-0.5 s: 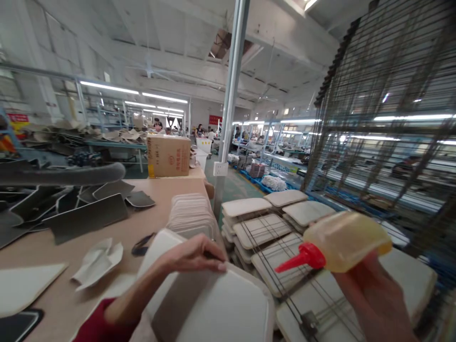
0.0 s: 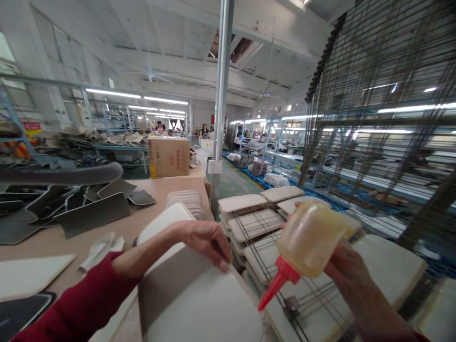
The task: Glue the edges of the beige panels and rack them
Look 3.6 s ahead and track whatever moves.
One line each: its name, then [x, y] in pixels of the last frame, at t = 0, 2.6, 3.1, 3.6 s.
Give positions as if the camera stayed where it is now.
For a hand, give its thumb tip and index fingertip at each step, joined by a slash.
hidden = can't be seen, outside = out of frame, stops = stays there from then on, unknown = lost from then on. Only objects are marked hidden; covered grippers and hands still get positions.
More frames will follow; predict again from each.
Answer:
beige rounded panel: [194, 290] [185, 299] [181, 305] [180, 303]
glue squeeze bottle with red nozzle: [310, 242] [316, 248] [314, 255] [315, 264]
left hand: [234, 278]/[231, 280] [211, 252]/[199, 261] [207, 249]/[205, 261] [202, 246]/[204, 257]
right hand: [329, 240]/[304, 206] [323, 255]/[322, 246] [320, 265]/[323, 263] [321, 271]/[319, 264]

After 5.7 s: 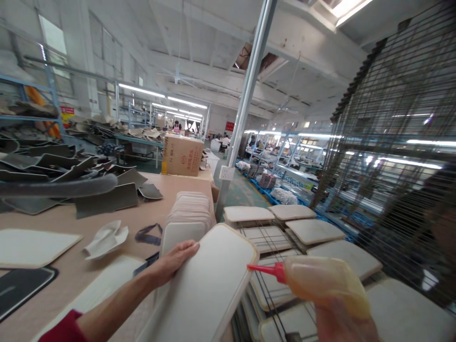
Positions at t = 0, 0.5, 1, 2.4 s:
beige rounded panel: [203, 290] [202, 289] [199, 290] [199, 298]
left hand: [201, 245]/[196, 257] [201, 248]/[201, 262] [200, 247]/[203, 258] [215, 235]/[214, 244]

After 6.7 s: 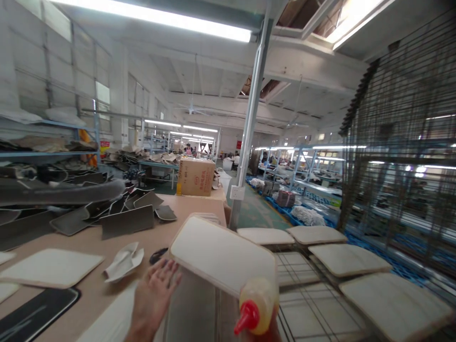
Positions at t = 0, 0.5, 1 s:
beige rounded panel: hidden [207, 264] [174, 277]
left hand: [162, 263]/[165, 256] [220, 242]/[222, 230] [191, 255]/[187, 252]

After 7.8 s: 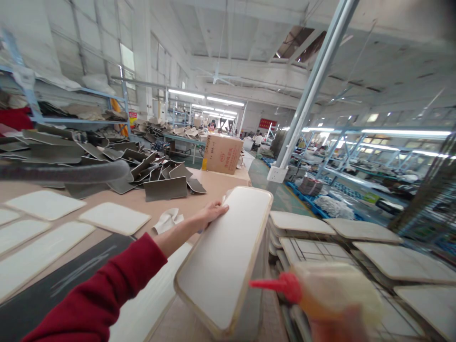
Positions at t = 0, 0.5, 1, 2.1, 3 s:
beige rounded panel: [227, 255] [236, 259] [230, 258] [231, 257] [223, 258]
glue squeeze bottle with red nozzle: hidden [317, 255] hidden [289, 276] [303, 280]
left hand: [232, 208]/[225, 209] [239, 221]/[236, 221] [230, 225]/[235, 215] [233, 226]/[239, 213] [224, 226]/[231, 213]

